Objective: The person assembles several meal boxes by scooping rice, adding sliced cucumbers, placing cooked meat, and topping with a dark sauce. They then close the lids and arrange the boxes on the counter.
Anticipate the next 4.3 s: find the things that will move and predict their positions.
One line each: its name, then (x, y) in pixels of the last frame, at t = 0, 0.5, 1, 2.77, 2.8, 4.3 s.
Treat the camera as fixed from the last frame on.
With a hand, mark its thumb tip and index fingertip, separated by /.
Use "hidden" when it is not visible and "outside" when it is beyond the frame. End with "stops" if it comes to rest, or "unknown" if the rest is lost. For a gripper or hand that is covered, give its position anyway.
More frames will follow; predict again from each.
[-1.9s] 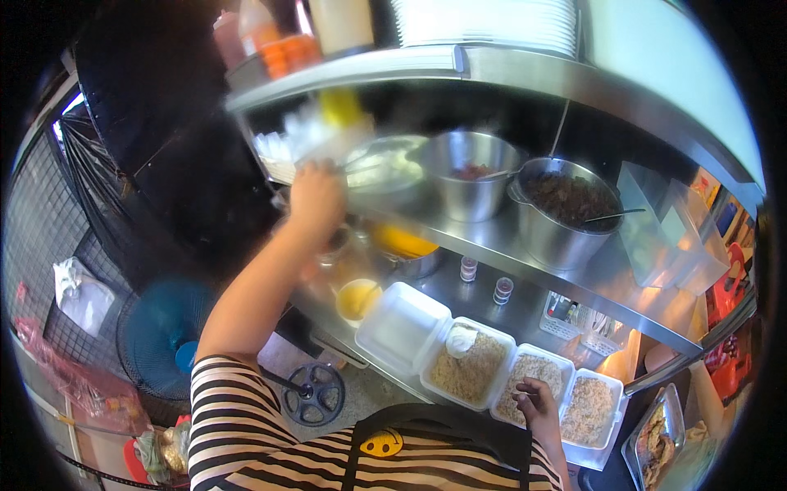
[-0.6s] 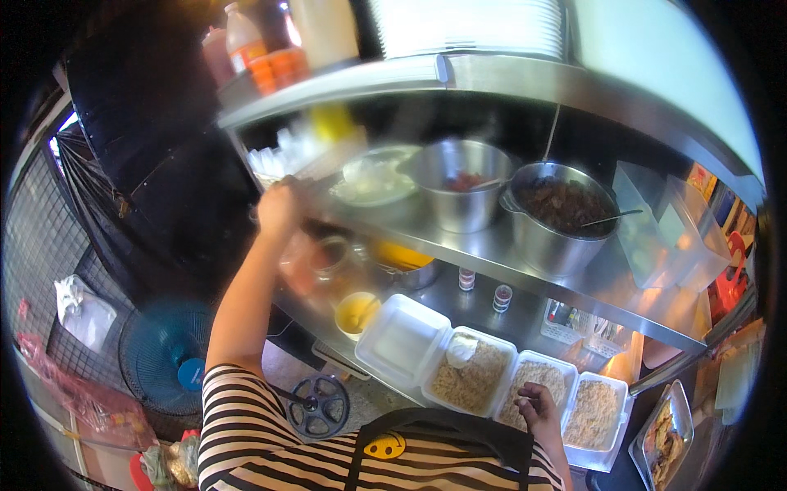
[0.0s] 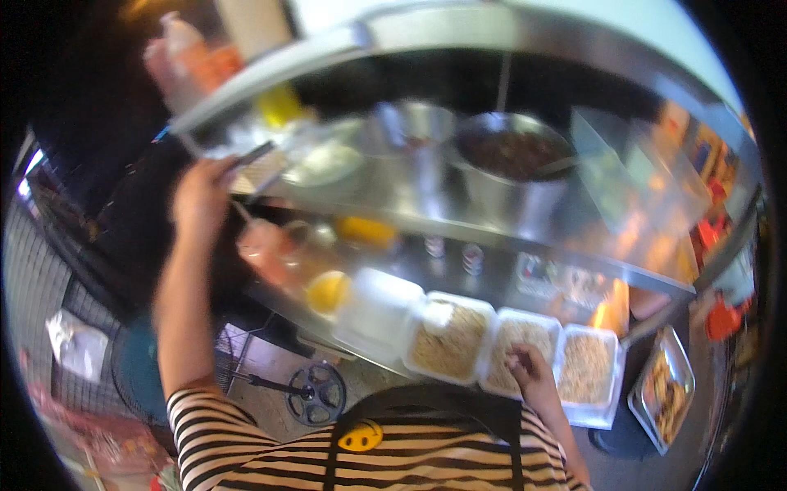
metal tongs: (252, 169) (466, 316) (477, 332) hidden hidden hidden
fried egg: hidden (510, 325) (510, 345) stops
left hand: (224, 176)/(226, 160) (429, 325)/(449, 310) (452, 340)/(467, 329) (309, 167)/(309, 153) (309, 165)/(310, 152) (306, 140)/(304, 138)
right hand: (510, 365)/(513, 348) (582, 364)/(587, 352) (592, 387)/(594, 375) (496, 378)/(503, 360) (496, 378)/(503, 360) (493, 373)/(499, 354)

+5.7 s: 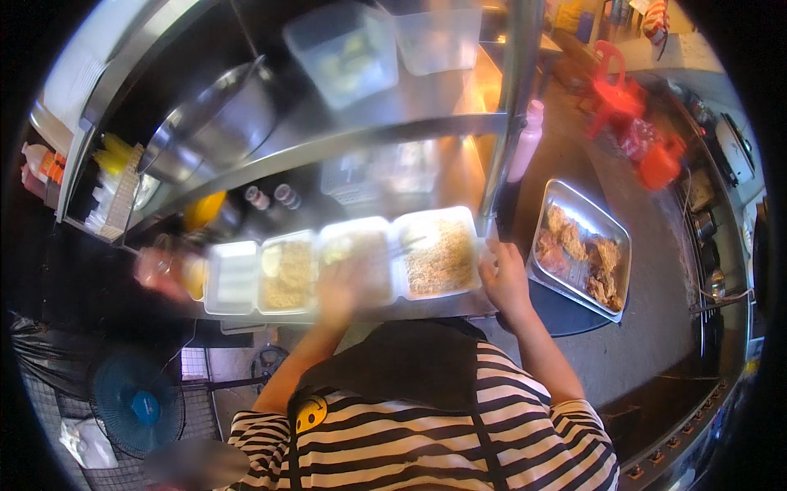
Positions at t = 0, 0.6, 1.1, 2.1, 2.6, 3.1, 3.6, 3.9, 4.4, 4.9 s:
metal tongs: (391, 252) (389, 248) (356, 254) (385, 264) (416, 259) (425, 261) (416, 268) (362, 283) (253, 295) (254, 279)
left hand: (358, 272)/(363, 257) (365, 277)/(361, 252) (335, 288)/(330, 265) (377, 302)/(366, 284) (410, 301)/(395, 285) (418, 301)/(403, 283) (413, 308)/(395, 287) (356, 325)/(341, 306) (244, 319)/(244, 317) (245, 293)/(244, 290)
right hand: (483, 264)/(491, 243) (479, 265)/(484, 248) (486, 269)/(489, 266) outside outside (538, 12)/outside (542, 18)/outside (579, 68)/(600, 50) (299, 249)/(299, 247) (307, 242)/(311, 240)

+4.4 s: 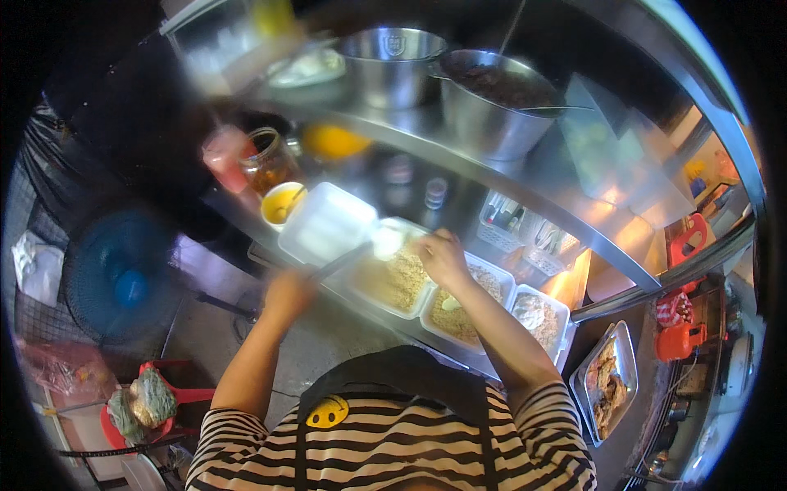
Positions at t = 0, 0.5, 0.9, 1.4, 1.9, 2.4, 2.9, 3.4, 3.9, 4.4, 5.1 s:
metal tongs: (341, 260) (352, 246) (352, 251) (356, 245) (339, 243) (313, 273) (323, 267) (335, 269) (331, 277) (336, 274) (408, 282)
small cup of dark sauce: (435, 190) (435, 190) (435, 190) (435, 190) (435, 190) (434, 196) (431, 217) (427, 241) (425, 250) stops
small cup of dark sauce: hidden hidden hidden hidden hidden hidden hidden (432, 200) (433, 204) (431, 197) (504, 279)
left hand: (317, 279)/(314, 274) (334, 254)/(332, 249) (333, 262)/(331, 259) (334, 261)/(333, 250) (322, 272)/(315, 259) (298, 311)/(293, 296) (305, 302)/(300, 286) (319, 298)/(313, 280) (317, 305)/(309, 286) (313, 308)/(308, 287) (382, 299)/(379, 286)
right hand: (418, 250)/(418, 247) (417, 243)/(419, 242) (409, 249)/(409, 244) (448, 250)/(450, 250) (445, 213)/(449, 203) (439, 196)/(446, 188) (429, 203)/(446, 180) (423, 255)/(419, 241) (436, 220)/(437, 212) (426, 208)/(430, 192) (500, 289)/(500, 271)

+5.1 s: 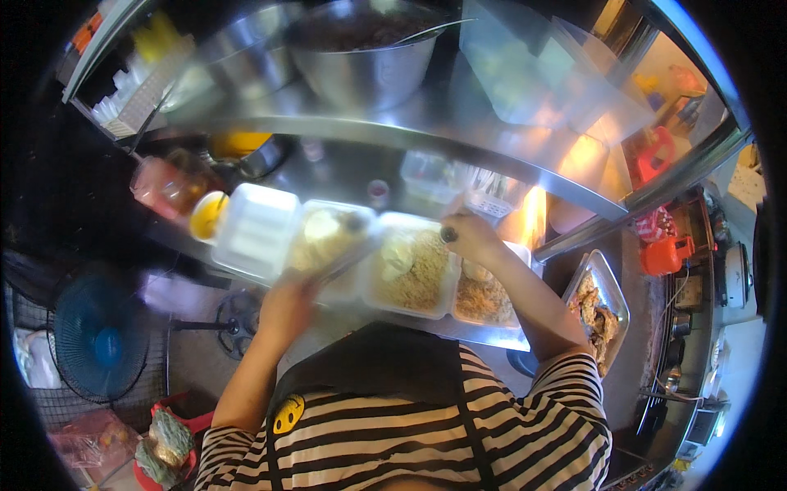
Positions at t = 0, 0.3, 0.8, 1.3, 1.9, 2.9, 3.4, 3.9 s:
metal tongs: (341, 263) (357, 263) (369, 224) (367, 226) (335, 245) (310, 202) (336, 214) (328, 211)
clear plastic cucumber tub: (516, 64) (516, 64) (516, 64) (516, 64) (518, 60) (524, 89) (530, 96) (566, 211)
fried egg: (397, 255) (397, 258) (405, 240) stops
small cup of dark sauce: (449, 233) (445, 238) (438, 238) stops
left hand: (318, 287)/(314, 273) (334, 277)/(322, 281) (349, 234)/(350, 218) (338, 245)/(341, 222) (307, 283)/(303, 257) (277, 256)/(269, 222) (300, 254)/(300, 224) (313, 277)/(323, 242)
right hand: (448, 244)/(444, 225) (445, 247)/(442, 226) (435, 250)/(436, 229) (429, 248)/(428, 239) (533, 62)/(533, 62) (579, 93)/(607, 108) (597, 102)/(585, 123) (641, 288)/(622, 265)

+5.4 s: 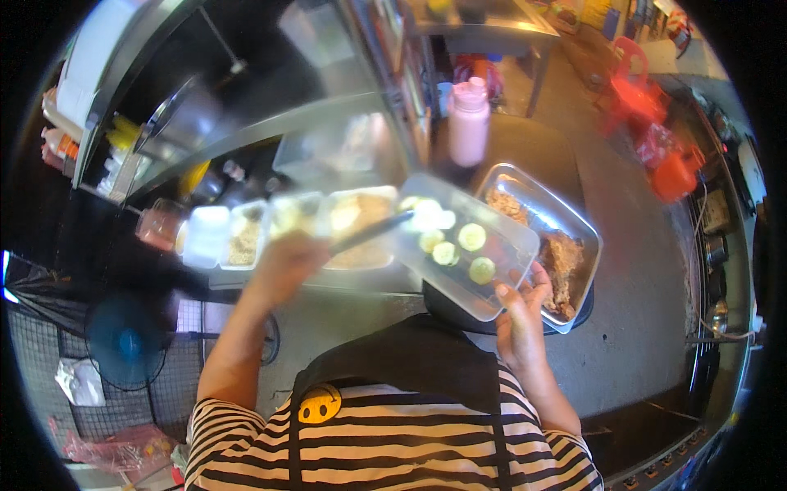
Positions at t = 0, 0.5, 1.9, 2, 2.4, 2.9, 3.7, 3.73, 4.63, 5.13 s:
metal tongs: (366, 234) (308, 230) (345, 274) (325, 274) (253, 266) (246, 269) (255, 261) (255, 261) (238, 261) (254, 255)
clear plastic cucumber tub: (465, 245) (444, 258) (399, 269) (395, 268) (353, 264) (304, 274) (305, 254) (304, 255) (332, 238) (317, 240)
cucumber slice: (418, 215) (350, 248) (321, 245) (321, 245) hidden hidden hidden hidden hidden hidden
cucumber slice: hidden hidden (379, 249) (353, 248) (265, 247) stops
left hand: (316, 256)/(320, 244) (282, 226)/(288, 221) (311, 297)/(316, 280) (289, 304)/(289, 288) (239, 282)/(240, 268) (228, 284)/(229, 267) (228, 274)/(231, 258) (229, 274)/(233, 258) (216, 281)/(218, 268) (234, 272)/(234, 259)
right hand: (502, 288)/(532, 263) (479, 308)/(517, 286) (441, 303)/(478, 266) (436, 297)/(475, 267) (376, 306)/(426, 281) (314, 316)/(373, 287) (320, 286)/(374, 248) (318, 287)/(371, 247) (346, 275)/(403, 247) (331, 275)/(389, 243)

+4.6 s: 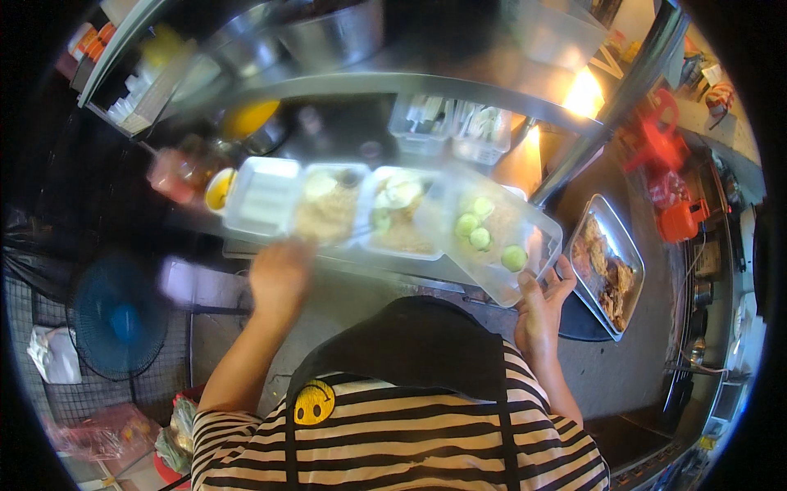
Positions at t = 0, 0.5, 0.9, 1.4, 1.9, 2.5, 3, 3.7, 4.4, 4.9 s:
metal tongs: (344, 237) (354, 231) (345, 240) (412, 240) (363, 231) (359, 233) (283, 227) (370, 231) (368, 226) (366, 226)
clear plastic cucumber tub: (489, 233) (477, 233) (476, 232) (449, 232) (435, 231) (432, 230) (438, 229) (425, 233) (432, 230) (431, 229)
cucumber slice: hidden hidden hidden hidden (414, 222) (409, 219) (306, 208) stops
left hand: (303, 259)/(310, 242) (320, 249)/(323, 232) (309, 249)/(313, 232) (370, 253)/(381, 228) (318, 252)/(323, 229) (313, 252)/(321, 234) (267, 244)/(265, 227) (332, 251)/(340, 226) (332, 252)/(337, 230) (322, 252)/(331, 228)
right hand: (519, 277)/(558, 257) (511, 276)/(551, 251) (509, 280)/(551, 248) (481, 279)/(534, 238) (472, 271)/(516, 233) (463, 270)/(515, 226) (477, 265)/(521, 231) (458, 277)/(506, 228) stops

